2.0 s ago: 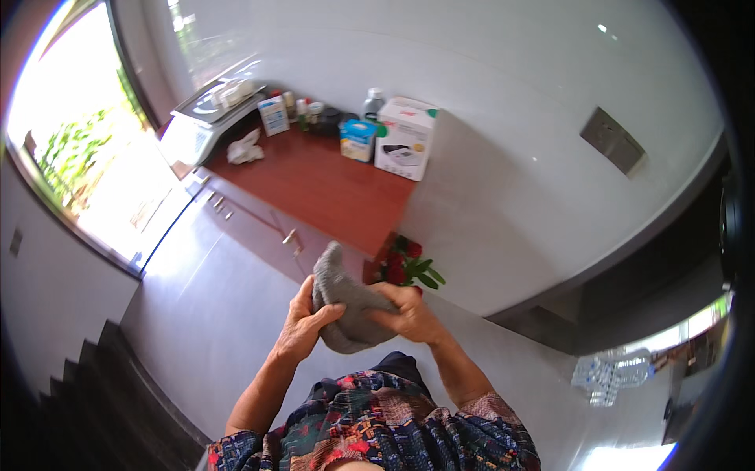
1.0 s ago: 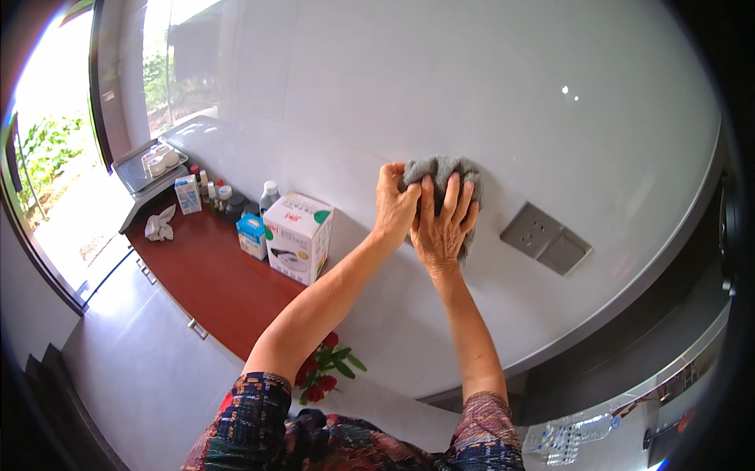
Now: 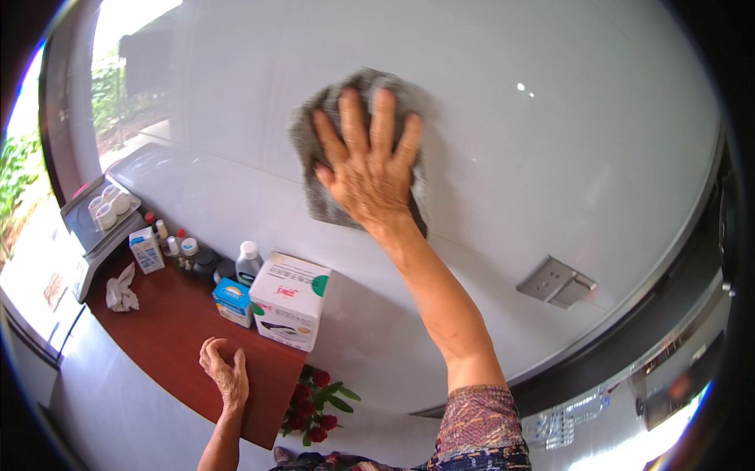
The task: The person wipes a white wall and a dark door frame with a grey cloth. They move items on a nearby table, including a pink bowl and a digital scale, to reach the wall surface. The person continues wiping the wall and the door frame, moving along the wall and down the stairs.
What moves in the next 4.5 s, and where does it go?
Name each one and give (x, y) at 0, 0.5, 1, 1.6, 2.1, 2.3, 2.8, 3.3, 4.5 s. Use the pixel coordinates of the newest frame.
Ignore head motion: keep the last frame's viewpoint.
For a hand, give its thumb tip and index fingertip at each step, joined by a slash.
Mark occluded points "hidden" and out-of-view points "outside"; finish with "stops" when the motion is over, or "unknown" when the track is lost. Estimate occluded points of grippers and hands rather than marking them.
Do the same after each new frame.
grey cloth: (359, 151) (558, 192) (547, 199) (342, 119) (365, 86) (461, 148) (413, 134) (602, 210) (633, 210)
left hand: (240, 356)/(224, 343) (238, 351)/(227, 338) (244, 355)/(236, 347) (260, 356)/(249, 350) (258, 357)/(248, 349) (254, 356)/(244, 348) (254, 356)/(245, 346) (328, 349)/(318, 332) (486, 274)/(478, 237)
right hand: (321, 167)/(322, 119) (542, 176)/(566, 148) (530, 179)/(554, 149) (307, 129)/(304, 83) (338, 79)/(348, 39) (449, 132)/(472, 102) (379, 139)/(379, 93) (591, 192)/(609, 169) (639, 185)/(661, 169)

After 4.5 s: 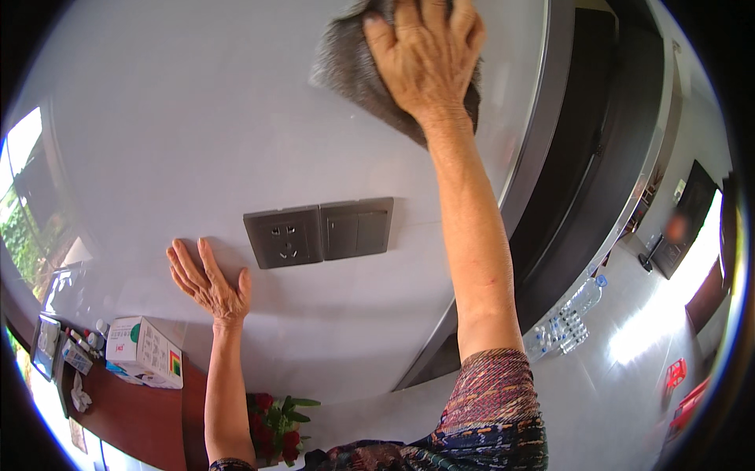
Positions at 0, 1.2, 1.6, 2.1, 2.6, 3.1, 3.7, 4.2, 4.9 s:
grey cloth: (395, 61) (426, 166) (438, 226) (433, 150) (283, 159) (280, 6) (84, 162) (79, 102) (85, 249)
right hand: (376, 21)/outside (401, 163)/(428, 122) (416, 231)/(442, 195) (422, 190)/(403, 131) (283, 206)/(225, 164) (258, 10)/outside (78, 188)/(48, 173) (74, 102)/(52, 91) (90, 281)/(68, 272)

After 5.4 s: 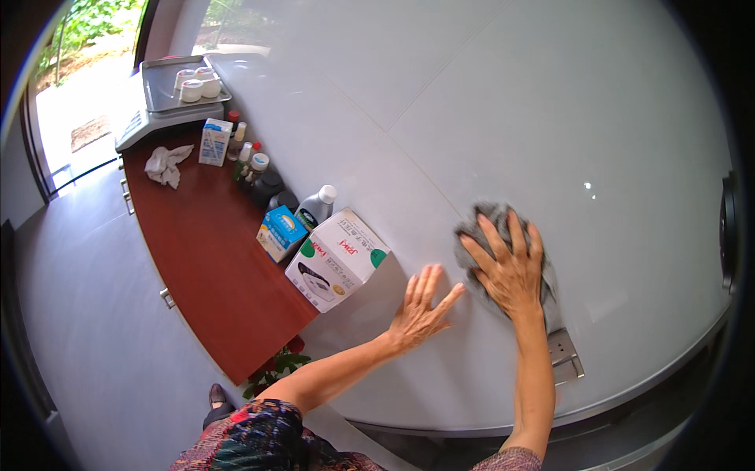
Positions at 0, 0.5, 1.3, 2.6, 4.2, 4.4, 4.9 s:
grey cloth: (503, 254) (430, 212) (429, 289) (351, 315) (473, 356) (477, 311) (484, 135)
left hand: (451, 326)/(461, 287) (407, 347)/(425, 297) (384, 347)/(390, 311) (295, 342)/(287, 307) (291, 346)/(283, 303) (300, 353)/(285, 306) (220, 283)/(208, 245)
right hand: (476, 267)/(467, 239) (407, 216)/(392, 197) (411, 289)/(398, 271) (343, 319)/(338, 306) (461, 343)/(476, 334) (457, 295)/(476, 281) (457, 111)/(478, 80)

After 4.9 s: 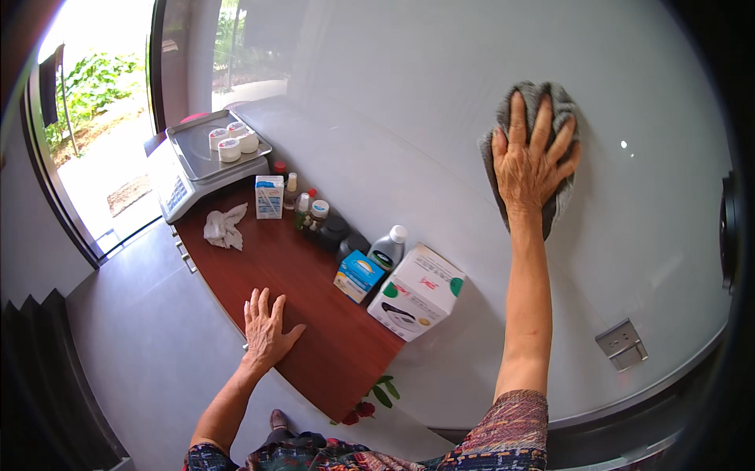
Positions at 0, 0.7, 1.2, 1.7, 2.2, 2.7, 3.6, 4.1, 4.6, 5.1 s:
grey cloth: (531, 151) (492, 124) (552, 138) (347, 102) (396, 142) (398, 174) (320, 145) (395, 142) (459, 119) (319, 68)
left hand: (301, 329)/(282, 296) (301, 327)/(280, 292) (301, 330)/(284, 291) (261, 296)/(258, 272) (262, 302)/(259, 270) (264, 297)/(260, 266) (267, 295)/(262, 267) (264, 293)/(260, 265) (261, 289)/(255, 257) (240, 250)/(230, 221)
right hand: (500, 129)/(515, 97) (457, 116)/(466, 83) (528, 105)/(551, 85) (328, 109)/(321, 82) (383, 162)/(352, 133) (385, 196)/(364, 188) (305, 158)/(293, 152) (385, 156)/(355, 134) (442, 104)/(445, 76) (305, 77)/(298, 51)

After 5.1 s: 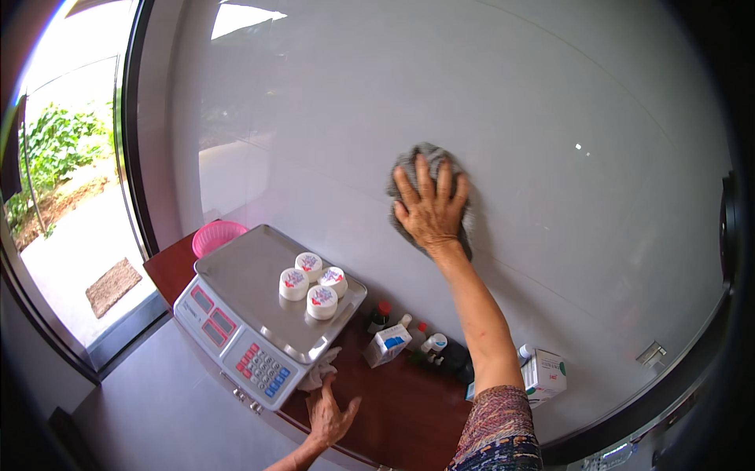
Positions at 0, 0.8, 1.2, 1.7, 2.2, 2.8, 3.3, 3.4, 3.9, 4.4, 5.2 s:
grey cloth: (429, 195) (566, 204) (426, 159) (524, 184) (534, 188) (347, 180) (548, 216) (564, 221) (440, 77) (308, 139) (550, 247)
left hand: (361, 403)/(331, 374) (366, 419)/(363, 405) (364, 417)/(359, 408) (358, 415)/(353, 407) (346, 419)/(345, 414) (266, 298)/(263, 271) (267, 296)/(263, 277) (268, 297)/(265, 278) (270, 303)/(266, 279) (269, 303)/(265, 278) (264, 296)/(262, 272)
right hand: (401, 201)/(401, 171) (557, 173)/(584, 164) (394, 163)/(396, 133) (500, 172)/(517, 147) (521, 159)/(544, 143) (322, 198)/(310, 167) (527, 202)/(545, 178) (547, 200)/(570, 181) (416, 66)/(424, 40) (285, 153)/(277, 129) (523, 250)/(535, 217)

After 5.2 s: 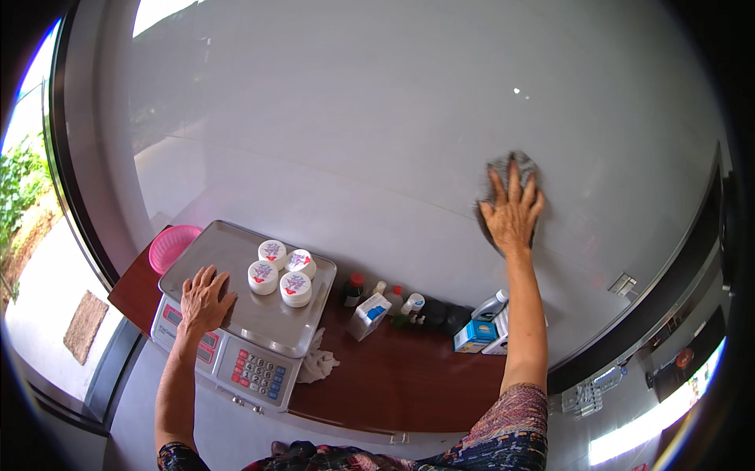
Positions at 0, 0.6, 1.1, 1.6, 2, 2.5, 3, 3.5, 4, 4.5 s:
grey cloth: (511, 198) (416, 153) (238, 165) (288, 195) (356, 212) (387, 154) (238, 112) (220, 122) (254, 111) (252, 115)
pink plastic bowl: (176, 248) (176, 248) (176, 248) (176, 248) (176, 248) (176, 248) (176, 248) (167, 237) (213, 259) (219, 265)
left hand: (233, 299)/(225, 274) (241, 300)/(230, 277) (250, 304)/(239, 278) (248, 301)/(237, 277) (246, 300)/(235, 279) (165, 260)/(148, 241) (166, 254)/(160, 254) (148, 246)/(151, 242) (187, 251)/(191, 238) (198, 253)/(199, 245)
right hand: (483, 203)/(492, 171) (390, 157)/(389, 121) (226, 184)/(207, 172) (278, 215)/(267, 219) (353, 229)/(323, 229) (371, 160)/(358, 128) (228, 124)/(211, 100) (206, 143)/(193, 124) (247, 132)/(219, 108) (241, 132)/(216, 106)

